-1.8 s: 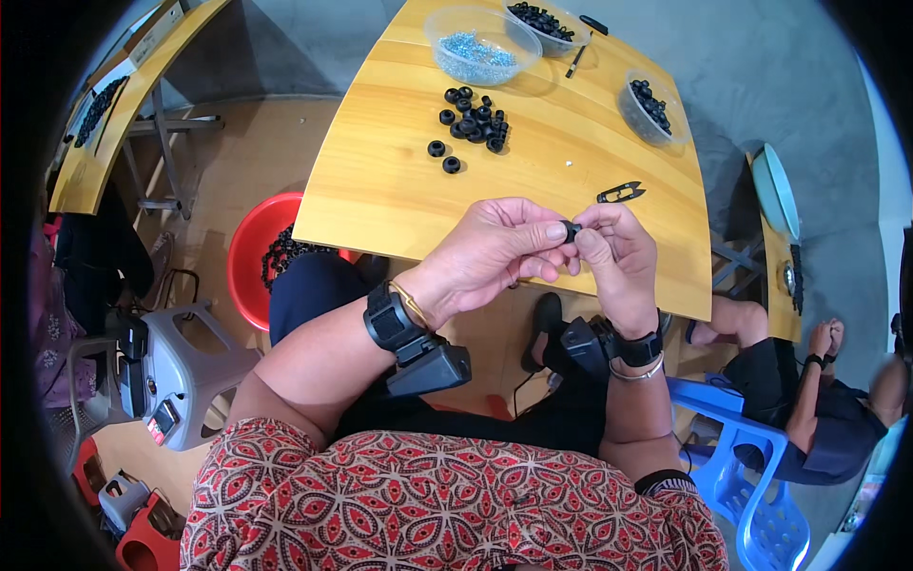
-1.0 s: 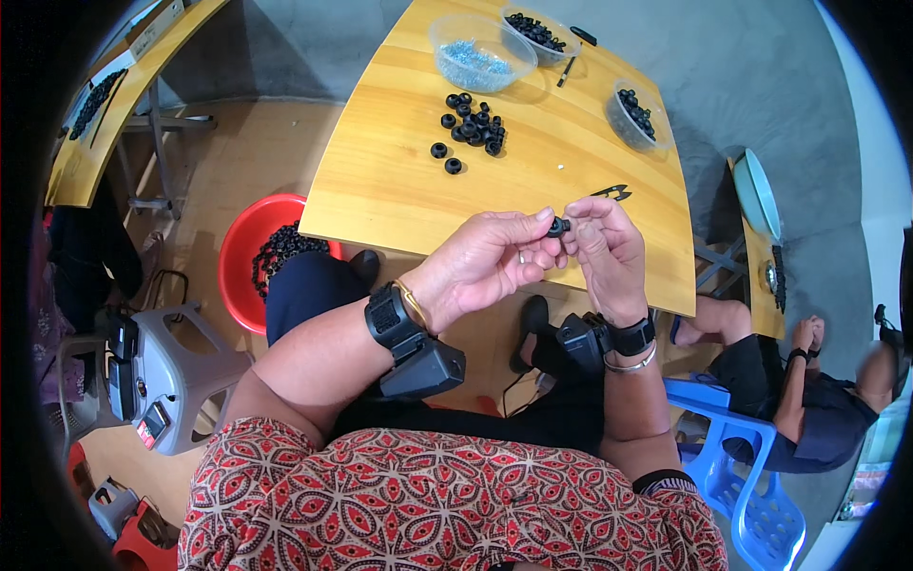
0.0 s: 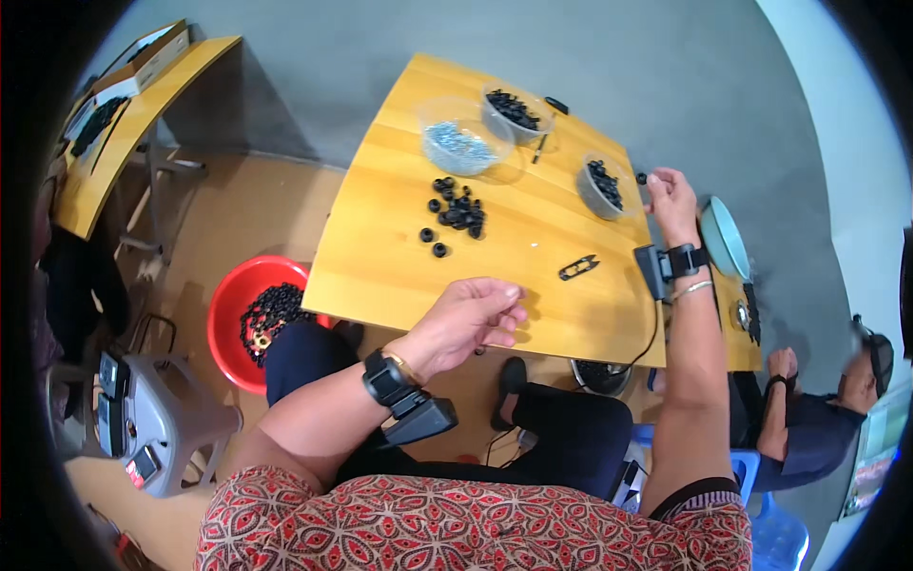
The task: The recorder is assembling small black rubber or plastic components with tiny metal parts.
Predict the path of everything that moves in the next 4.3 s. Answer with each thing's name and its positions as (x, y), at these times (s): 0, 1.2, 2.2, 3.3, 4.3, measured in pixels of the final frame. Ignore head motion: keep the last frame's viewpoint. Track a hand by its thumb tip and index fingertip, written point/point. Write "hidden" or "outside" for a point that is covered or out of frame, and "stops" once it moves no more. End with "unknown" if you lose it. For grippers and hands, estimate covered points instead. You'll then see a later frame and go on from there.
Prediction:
left hand: (510, 287)/(522, 296) (503, 286)/(516, 297) (494, 282)/(506, 279) (498, 283)/(513, 288) (466, 252)/(490, 252)
right hand: (646, 176)/(648, 172) (466, 194)/(465, 186) (486, 137)/(489, 127) (439, 129)/(450, 145) (517, 136)/(524, 159)

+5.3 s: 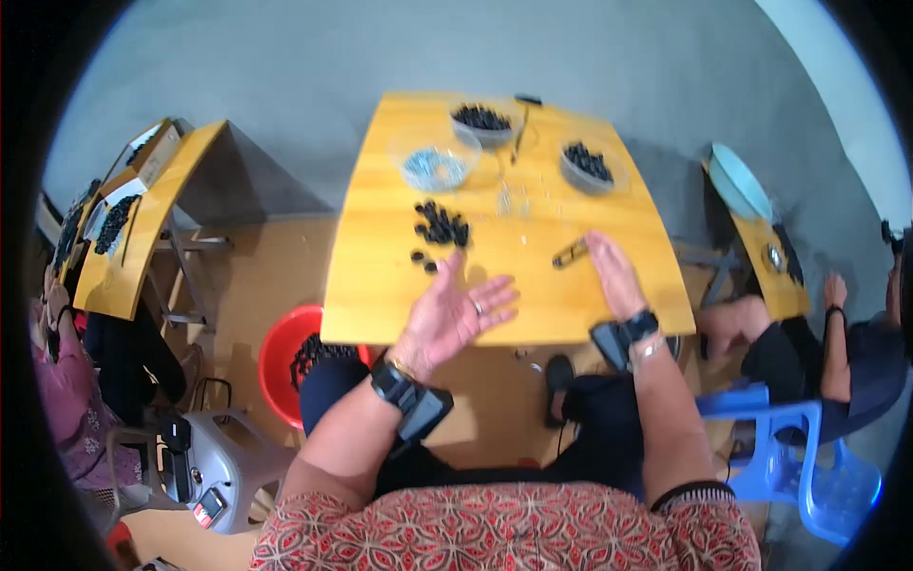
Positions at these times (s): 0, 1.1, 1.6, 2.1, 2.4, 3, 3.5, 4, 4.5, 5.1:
black thread snips: (571, 254) (564, 231) (574, 241) stops
left hand: (439, 257)/(465, 250) (438, 259)/(471, 252) (435, 241)/(470, 241) (450, 265)/(484, 261) (451, 269)/(483, 266) (455, 270)/(484, 264) (456, 272)/(482, 264) (447, 263)/(483, 265) (449, 260)/(484, 260) (469, 269)/(492, 262)
right hand: (601, 246)/(589, 239) (572, 234)/(582, 231) (532, 175)/(540, 177) (601, 203)/(601, 206) (595, 220)/(607, 223) (572, 198)/(575, 195) (559, 194)/(556, 184) (606, 224)/(613, 235) (565, 197)/(567, 202) (587, 179)/(590, 168)

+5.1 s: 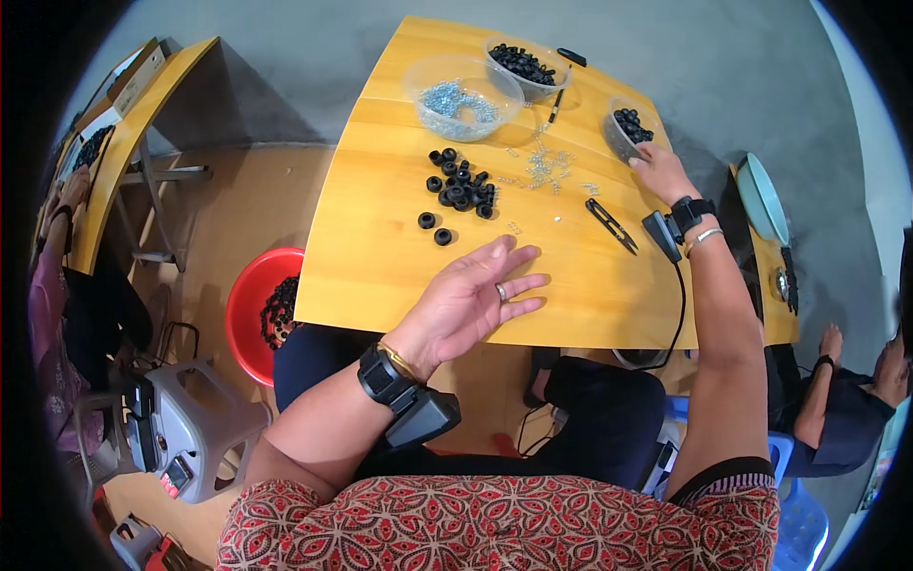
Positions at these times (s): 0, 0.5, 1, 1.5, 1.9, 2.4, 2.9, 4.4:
clear plastic bowl of black parts: (633, 131) (626, 148) stops
round black plastic housing: (442, 237) (442, 237) (442, 237) (477, 252) (505, 265) (540, 281) (538, 274) (544, 282)
tiny metal spring: (515, 227) (515, 227) (523, 246) (531, 268) (545, 286) (568, 270) (567, 266) (551, 290)
left hand: (500, 246)/(523, 238) (525, 270)/(550, 273) (522, 293)/(540, 316) (456, 254)/(457, 232) (448, 255)/(458, 237) (531, 270)/(552, 270) (526, 270)/(549, 260) (543, 289)/(555, 271)
right hand: (633, 159)/(637, 147) (622, 170)/(625, 158) (514, 226)/(520, 219) (535, 268)/(537, 261) (549, 287)/(545, 277) (573, 274)/(572, 262) (574, 271)/(575, 256) (560, 290)/(560, 279)

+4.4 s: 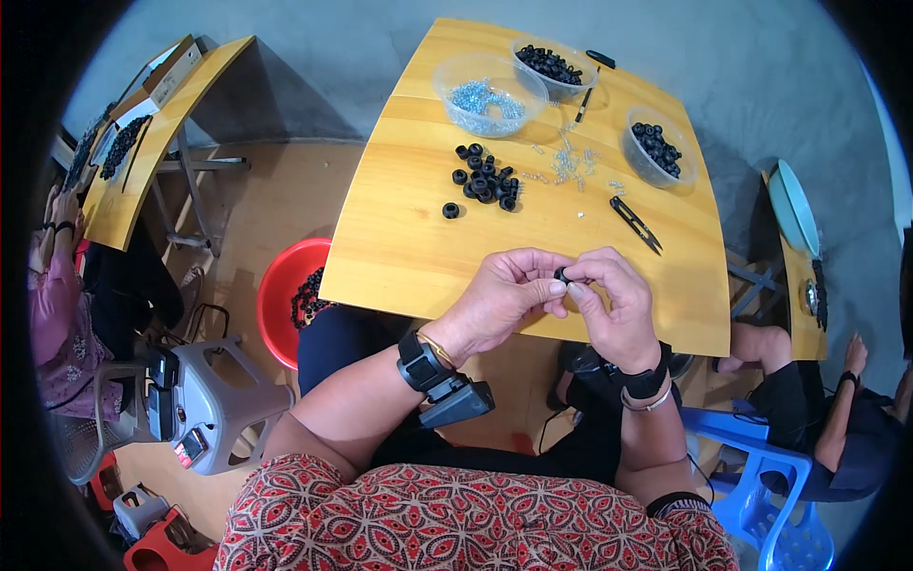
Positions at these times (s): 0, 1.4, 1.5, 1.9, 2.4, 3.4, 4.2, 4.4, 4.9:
round black plastic housing: (562, 276) (541, 274) (546, 272) (531, 268) (531, 265) (561, 379) (569, 482) (566, 476) (554, 471)
small black plastic plunger: hidden hidden hidden hidden hidden (594, 382) (589, 476) (610, 483) (586, 470)
left hand: (561, 283)/(574, 266) (534, 272)/(551, 264) (536, 271)/(552, 265) (522, 267)/(538, 262) (522, 262)/(540, 258) (545, 384)/(572, 367) (553, 489)/(578, 471) (550, 482)/(579, 465) (541, 482)/(569, 459)
right hand: (577, 284)/(577, 272) (573, 275)/(567, 260) (583, 232)/(577, 219) (532, 182)/(532, 171) (534, 181)/(525, 168) (607, 387)/(597, 366) (588, 481)/(597, 466) (603, 486)/(614, 472) (592, 476)/(582, 457)

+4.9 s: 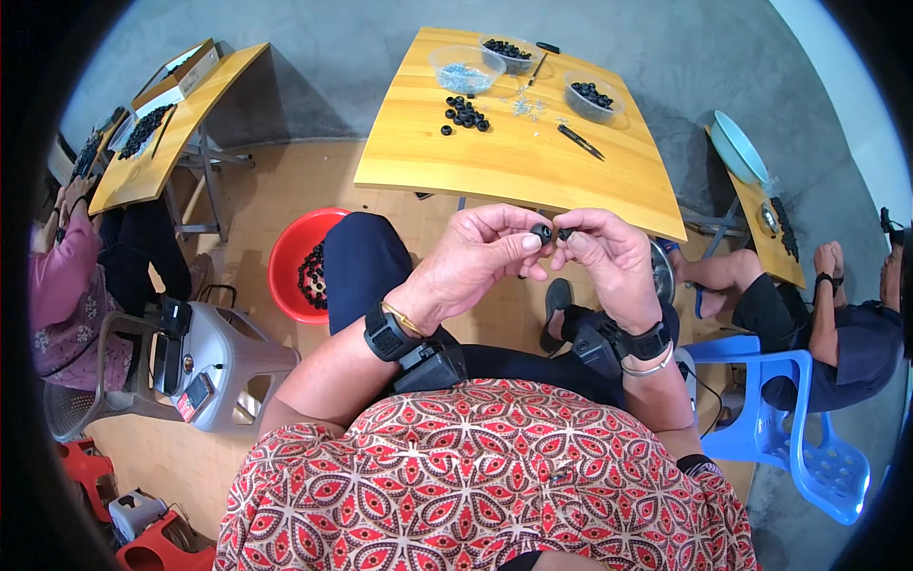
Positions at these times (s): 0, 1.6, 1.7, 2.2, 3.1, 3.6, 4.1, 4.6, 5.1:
small black plastic plunger: (565, 233) (548, 235) (547, 236) (540, 238) (544, 231) (543, 230) hidden hidden hidden
left hand: (532, 236)/(550, 226) (530, 240)/(541, 230) (529, 240)/(541, 229) (524, 234)/(540, 225) (523, 232)/(538, 220) (521, 228)/(535, 220) (517, 229)/(529, 220) (518, 232)/(529, 225) (520, 236)/(534, 227)
right hand: (571, 237)/(558, 219) (561, 242)/(558, 230) (559, 243)/(557, 231) (548, 247)/(549, 238) (550, 236)/(549, 220) (552, 236)/(553, 222) (547, 239)/(549, 228) (542, 245)/(545, 237) (542, 252)/(547, 242)

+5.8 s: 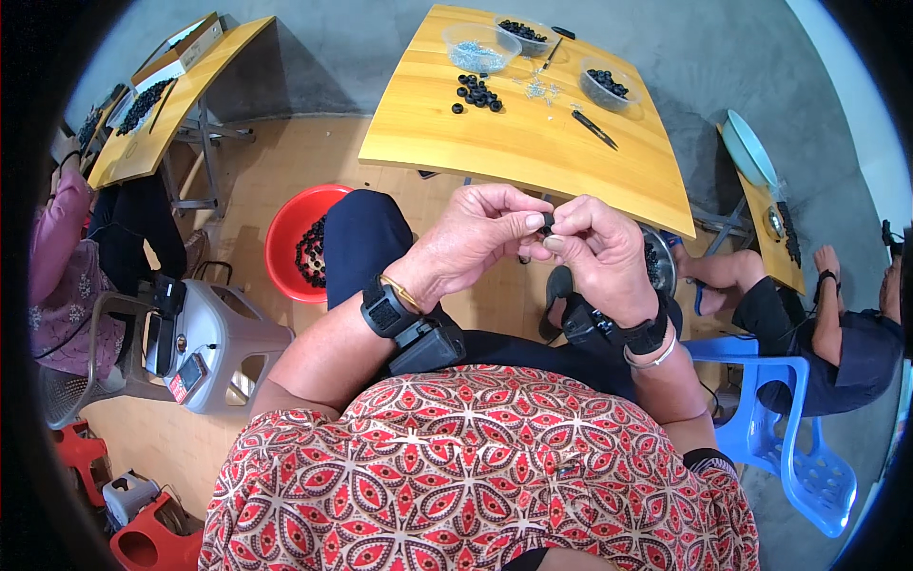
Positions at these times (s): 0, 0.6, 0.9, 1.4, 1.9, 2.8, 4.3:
left hand: (535, 216)/(548, 209) (539, 222)/(552, 206) (531, 219)/(547, 209) (527, 211)/(545, 198) (532, 221)/(549, 207) (539, 210)/(554, 189) (537, 218)/(549, 194)
right hand: (552, 237)/(564, 236) (553, 238)/(562, 235) (543, 239)/(554, 229) (539, 242)/(556, 198) (529, 241)/(532, 206) (534, 238)/(537, 204) (525, 232)/(526, 206)

